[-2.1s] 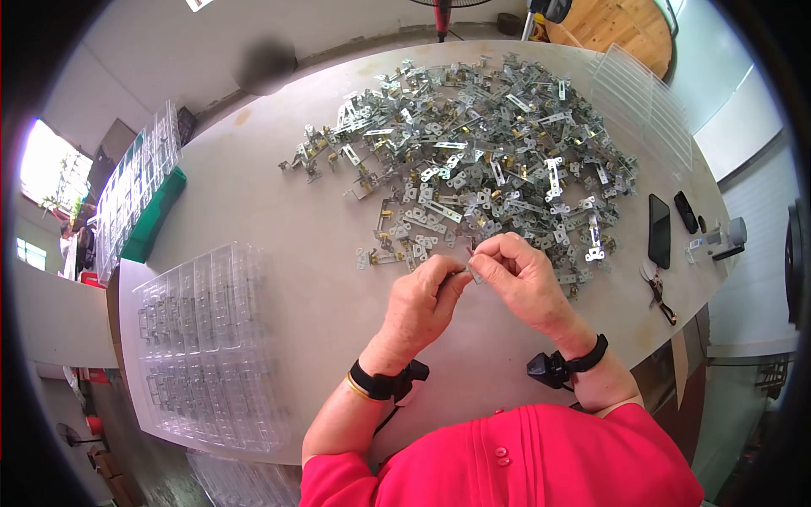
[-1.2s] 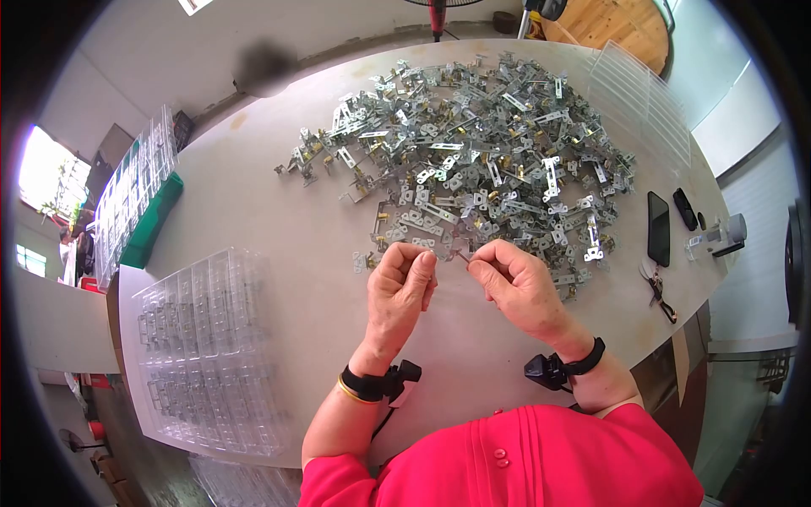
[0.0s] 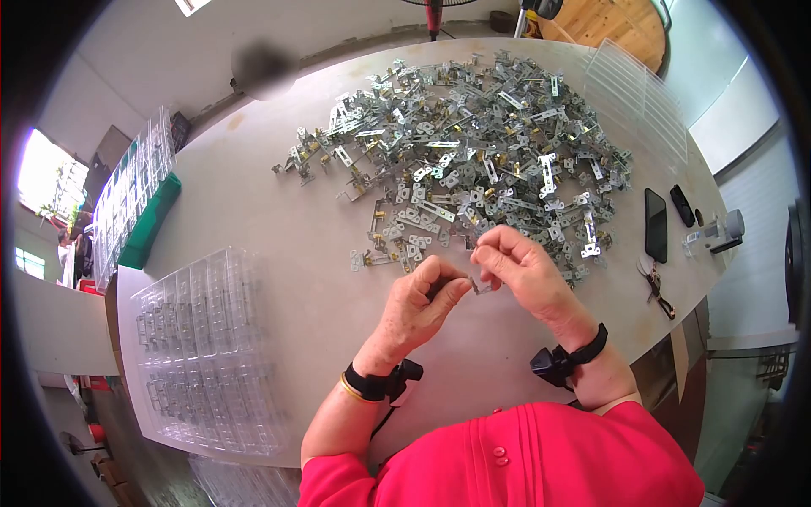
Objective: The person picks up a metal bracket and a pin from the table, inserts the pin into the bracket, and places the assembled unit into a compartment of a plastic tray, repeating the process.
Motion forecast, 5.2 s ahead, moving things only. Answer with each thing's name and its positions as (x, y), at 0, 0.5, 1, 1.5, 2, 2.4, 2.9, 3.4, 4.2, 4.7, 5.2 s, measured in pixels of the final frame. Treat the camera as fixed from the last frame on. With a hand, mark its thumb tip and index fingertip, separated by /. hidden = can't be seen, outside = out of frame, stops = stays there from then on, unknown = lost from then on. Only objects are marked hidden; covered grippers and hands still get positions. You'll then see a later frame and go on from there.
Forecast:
silver metal bracket: (466, 281) (436, 288) (449, 248) (417, 272) (432, 266) (434, 263) (448, 263) (453, 268) (434, 259) (452, 268) (468, 277)
thin metal pin: (473, 247) (464, 265) (494, 229) (466, 254) (449, 263) (451, 263) (453, 257) (460, 264) (460, 254) (464, 254) (472, 246)
left hand: (464, 282)/(457, 281) (430, 254)/(446, 267) (435, 268)/(438, 226) (397, 245)/(425, 258) (423, 255)/(435, 269) (426, 257)/(430, 267) (444, 266)/(440, 268) (451, 270)/(446, 270) (425, 255)/(436, 271) (450, 269)/(443, 271) (466, 283)/(458, 280)
right hand: (476, 255)/(474, 263) (474, 286)/(474, 281) (503, 237)/(491, 235) (471, 265)/(467, 269) (462, 272)/(459, 280) (461, 272)/(461, 278) (467, 266)/(461, 255) (473, 269)/(473, 272) (471, 264)/(468, 267) (479, 260)/(473, 261) (480, 255)/(474, 261)

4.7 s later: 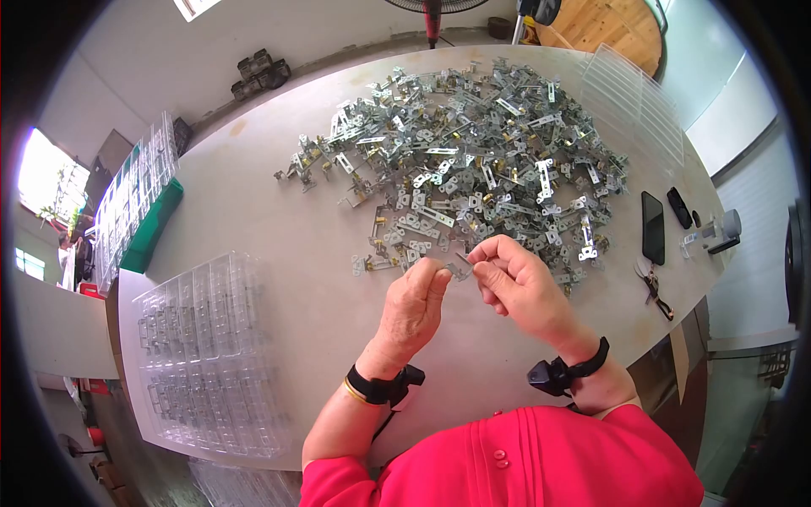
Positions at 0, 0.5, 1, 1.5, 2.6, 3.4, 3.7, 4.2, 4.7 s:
silver metal bracket: (451, 271) (467, 280) (470, 281) (467, 279) (468, 266) (485, 275) (484, 278) (468, 286) (452, 280)
thin metal pin: (463, 257) (471, 250) (480, 253) (488, 261) (474, 269) (504, 240) (497, 239) (498, 239) (506, 247)
left hand: (450, 273)/(443, 275) (465, 286)/(457, 283) (468, 288)/(459, 285) (464, 280)/(452, 270) (458, 278)/(453, 281) (474, 287)/(472, 314) (481, 292)/(472, 298) (469, 282)/(471, 283) (439, 261)/(460, 269)
right hand: (478, 263)/(472, 265) (479, 259)/(473, 264) (490, 262)/(485, 259) (495, 257)/(492, 262) (484, 273)/(487, 274) (518, 237)/(512, 243) (508, 248)/(501, 252) (505, 249)/(500, 247) (512, 253)/(507, 255)

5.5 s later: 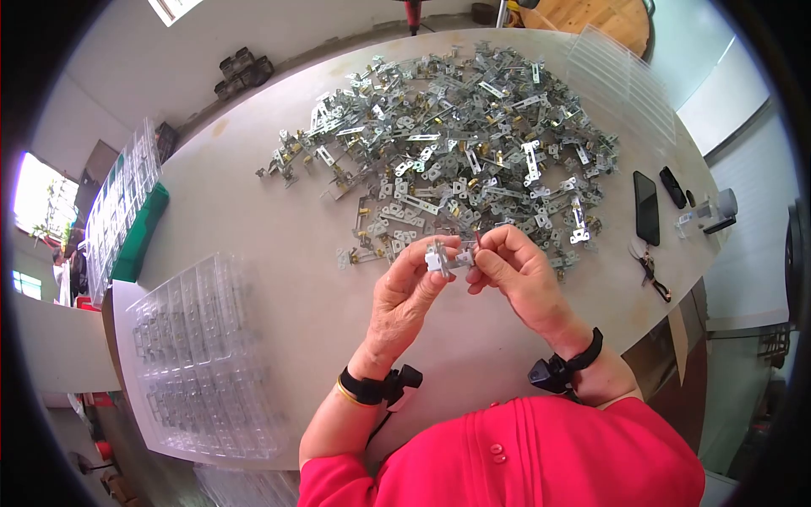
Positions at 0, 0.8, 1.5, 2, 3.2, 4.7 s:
silver metal bracket: (449, 259) (444, 289) (438, 257) (452, 264) (437, 257) (460, 257)
thin metal pin: (478, 240) (471, 247) (465, 254) (460, 257) (464, 255) (491, 246)
left hand: (441, 273)/(450, 250) (443, 268)/(462, 280) (437, 260)/(438, 265) (450, 271)/(445, 274) (435, 260)/(440, 269) (456, 275)/(446, 265)
right hand: (480, 255)/(476, 255) (484, 259)/(487, 251) (481, 267)/(484, 265) (477, 264)/(476, 255) (479, 266)/(482, 266) (500, 252)/(500, 261)

